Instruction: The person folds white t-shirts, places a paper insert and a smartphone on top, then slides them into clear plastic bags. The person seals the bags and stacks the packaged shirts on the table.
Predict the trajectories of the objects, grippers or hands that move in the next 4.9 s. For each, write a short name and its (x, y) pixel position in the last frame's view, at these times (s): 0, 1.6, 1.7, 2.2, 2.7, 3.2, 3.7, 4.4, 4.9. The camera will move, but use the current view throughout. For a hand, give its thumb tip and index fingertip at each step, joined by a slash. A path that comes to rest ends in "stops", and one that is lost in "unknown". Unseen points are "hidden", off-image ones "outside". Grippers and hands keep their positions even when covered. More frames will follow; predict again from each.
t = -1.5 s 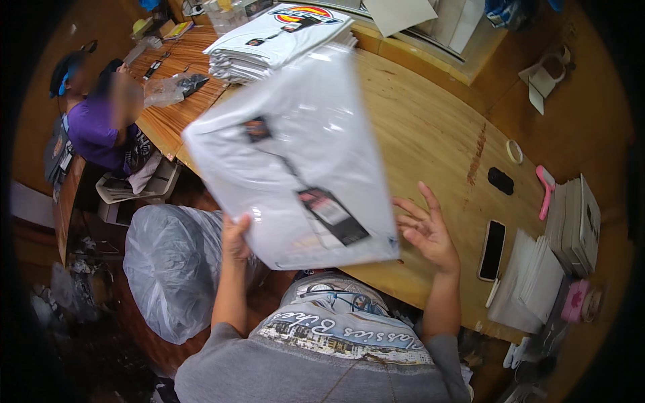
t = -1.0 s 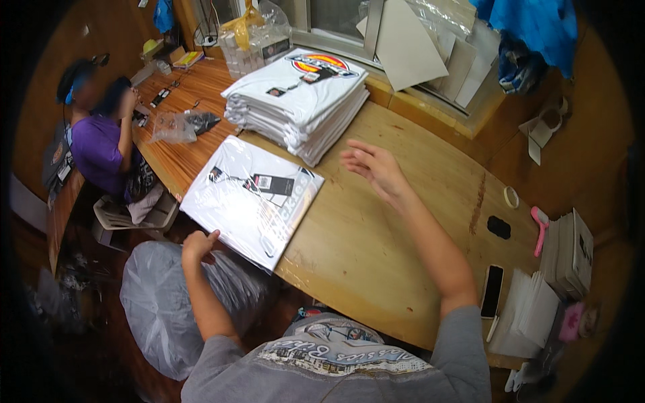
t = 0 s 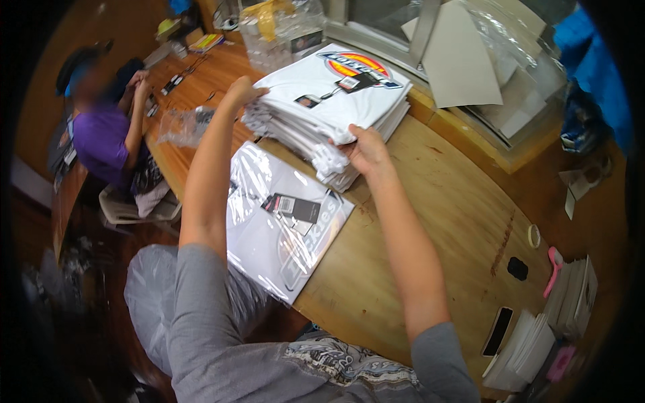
folded white Dickies t-shirt: (333, 89) (438, 306) (438, 306) (431, 308) (431, 305) (429, 303) (428, 303) (427, 306) (431, 312)
left hand: (268, 91)/(251, 94) (376, 345)/(381, 334) (376, 345)/(381, 334) (370, 330)/(369, 316) (390, 302)/(389, 289) (403, 286)/(404, 269) (411, 277)/(416, 261) (405, 279)/(402, 255) (362, 326)/(369, 297)
right hand: (351, 123)/(345, 121) (445, 357)/(453, 338) (446, 357)/(453, 338) (453, 349)/(461, 336) (462, 330)/(477, 316) (471, 316)/(486, 305) (470, 308)/(488, 291) (466, 322)/(484, 307) (442, 356)/(460, 341)

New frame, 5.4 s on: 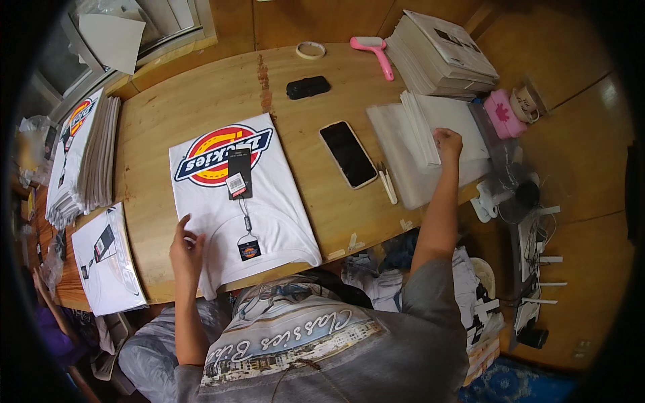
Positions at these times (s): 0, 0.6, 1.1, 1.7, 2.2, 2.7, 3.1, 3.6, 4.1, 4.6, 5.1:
translucent white paper sheet: (451, 126) (450, 129) (451, 128) (451, 128) (325, 85) (219, 133) (223, 139) (228, 141) (229, 140) (228, 135) (230, 142)
smartphone in a light case: (348, 154) (348, 154) (348, 154) (348, 154) (348, 154) (348, 154) (348, 154) (348, 154) (304, 134) (233, 190) (233, 190)
left hand: (202, 237)/(188, 215) (238, 202)/(224, 180) (239, 200)/(220, 177) (246, 203)/(221, 173) (253, 192)/(242, 185) (222, 187)/(217, 172) (221, 182)/(206, 165) (215, 189)/(205, 168) (215, 189)/(205, 168) (202, 159)/(203, 153) (195, 157)/(190, 155)
right hand: (434, 133)/(435, 132) (424, 136)/(426, 135) (424, 134)/(427, 135) (431, 133)/(434, 133) (278, 119)/(272, 107) (252, 185)/(246, 183) (264, 186)/(260, 182) (298, 165)/(307, 145) (307, 156)/(306, 111) (237, 157)/(229, 147) (252, 134)/(250, 126)

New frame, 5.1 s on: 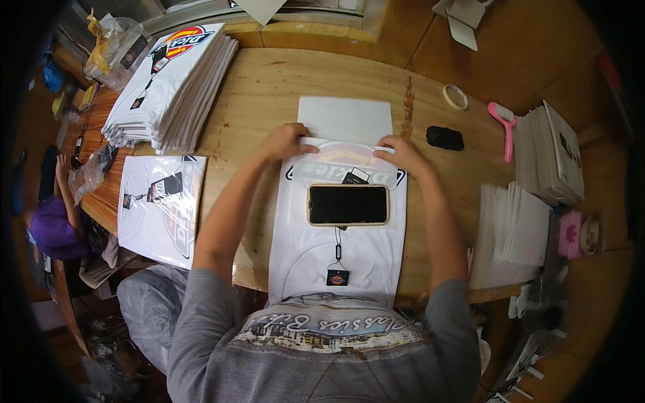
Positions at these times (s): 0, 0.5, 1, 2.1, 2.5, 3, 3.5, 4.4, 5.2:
translucent white paper sheet: (346, 146) (348, 164) (342, 167) (345, 166) (342, 159) stops
clear plastic bag: hidden hidden hidden hidden (497, 242) (492, 237) (495, 239) (492, 237) (463, 293)
left hand: (310, 149)/(304, 144) (288, 192)/(299, 182) (277, 215)/(275, 206) (276, 243)/(271, 219) (271, 252)/(272, 221) (409, 264)/(425, 252) (467, 285)/(480, 274) (483, 203)/(481, 203) (558, 232)/(582, 210)
right hand: (378, 155)/(377, 145) (403, 199)/(389, 188) (397, 233)/(406, 217) (394, 258)/(416, 231) (470, 260)/(472, 258) (491, 260)/(496, 256) (504, 257)/(504, 256) (495, 231)/(505, 217) (519, 274)/(539, 178)

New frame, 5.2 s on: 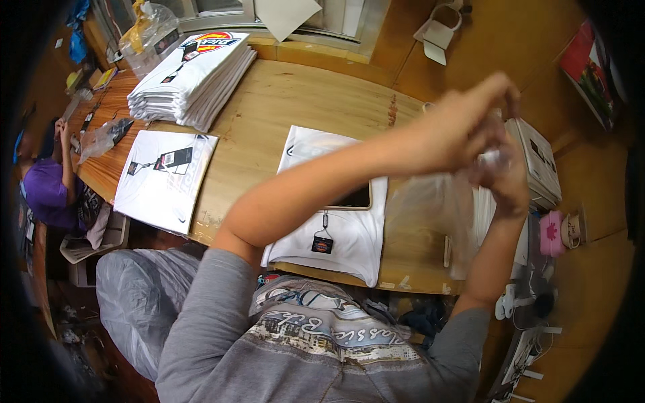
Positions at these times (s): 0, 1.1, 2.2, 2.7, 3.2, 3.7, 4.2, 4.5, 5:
folded white Dickies t-shirt: (328, 214) (328, 214) (328, 214) (328, 214) (328, 214) (328, 214) (328, 214) (328, 214) (327, 200)
translucent white paper sheet: (322, 147) (322, 147) (322, 147) (322, 147) (322, 147) (322, 147) (322, 147) (322, 147) (334, 159)
smartphone in a light case: (351, 198) (351, 198) (351, 198) (351, 198) (351, 198) (351, 198) (332, 192) (400, 197) (435, 207)
clear plastic bag: (438, 207) (356, 76) (346, 69) (366, 53) (345, 104) (345, 109) stops
left hand: (497, 133)/(507, 109) outside (266, 9)/outside (297, 71)/(295, 69) (291, 119)/(290, 118) (287, 144)/(284, 143) (285, 152)/(283, 152) (290, 158)/(287, 154) (293, 165)/(282, 151)
right hand: (480, 177)/(480, 116) (477, 128)/(480, 130) (419, 66)/(398, 55) (422, 100)/(427, 89) (391, 140)/(394, 136) (390, 167)/(393, 163) (338, 216)/(330, 182) (392, 216)/(407, 191) (389, 195)/(400, 180)

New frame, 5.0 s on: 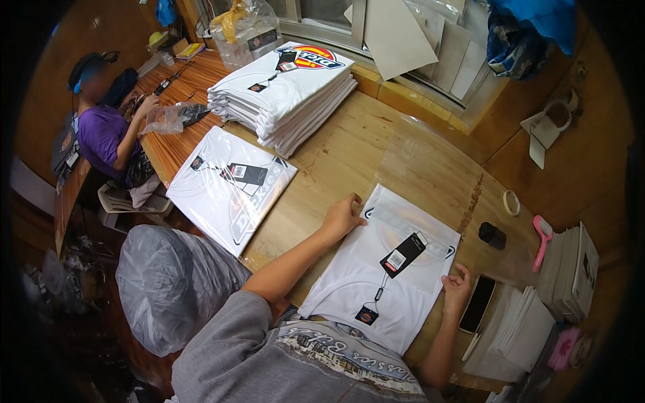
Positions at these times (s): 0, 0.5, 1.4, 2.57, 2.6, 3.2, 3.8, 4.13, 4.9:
folded white Dickies t-shirt: (385, 268) (385, 269) (378, 278) (382, 266) (386, 258) (417, 215) stops
translucent white paper sheet: (407, 231) (408, 231) (399, 244) (329, 280) (331, 274) (429, 178) stops
clear plastic bag: (428, 179) (427, 180) (376, 276) (387, 277) (393, 273) (414, 227) (409, 224) (410, 224) (409, 233)
left hand: (366, 223)/(359, 204) (366, 210)/(364, 205) (297, 309)/(296, 307) (433, 209)/(443, 193) (437, 195)/(446, 180) (344, 256)/(355, 251) (337, 252)/(339, 235) (339, 253)/(340, 238) (330, 266)/(348, 257)
right hand: (443, 277)/(457, 265) (453, 255)/(458, 246) (397, 356)/(398, 355) (448, 305)/(458, 288) (464, 293)/(471, 276) (448, 297)/(442, 291) (335, 272)/(339, 264) (333, 275)/(339, 272) (453, 339)/(458, 325)

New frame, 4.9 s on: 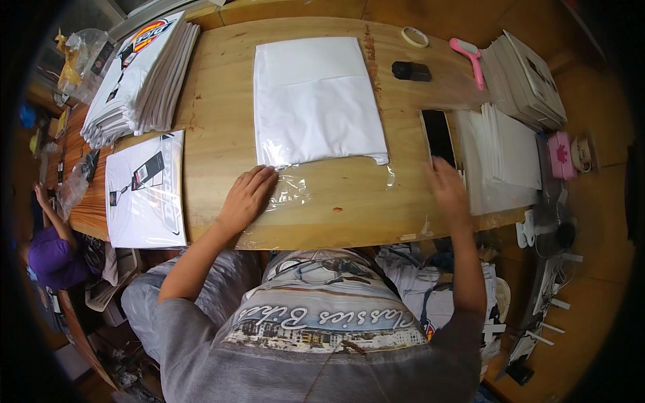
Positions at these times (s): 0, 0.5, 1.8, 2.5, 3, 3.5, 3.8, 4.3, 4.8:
folded white Dickies t-shirt: (317, 103) (315, 104) (314, 102) (315, 100) (316, 172) (316, 172) (316, 172) (149, 181) (152, 190)
translucent white paper sheet: (312, 60) (310, 62) (321, 222) (321, 222) (321, 222) (321, 222) (321, 213) (210, 199) (184, 182)
clear plastic bag: (319, 113) (316, 110) (315, 104) (313, 101) (316, 172) (316, 172) (316, 172) (149, 181) (152, 190)
left hand: (264, 192)/(273, 171) (259, 198)/(266, 184) (286, 171)/(278, 147) (207, 86)/(186, 93) (308, 118)/(296, 100) (312, 123)/(304, 103) (270, 146)/(247, 133) (143, 247)/(132, 238) (103, 210)/(105, 222)
right hand: (438, 189)/(433, 172) (390, 154)/(389, 153) (314, 169)/(314, 149) (449, 86)/(473, 66) (323, 110)/(331, 91) (328, 117)/(337, 98) (383, 137)/(395, 129) (209, 153)/(190, 122) (160, 78)/(160, 79)

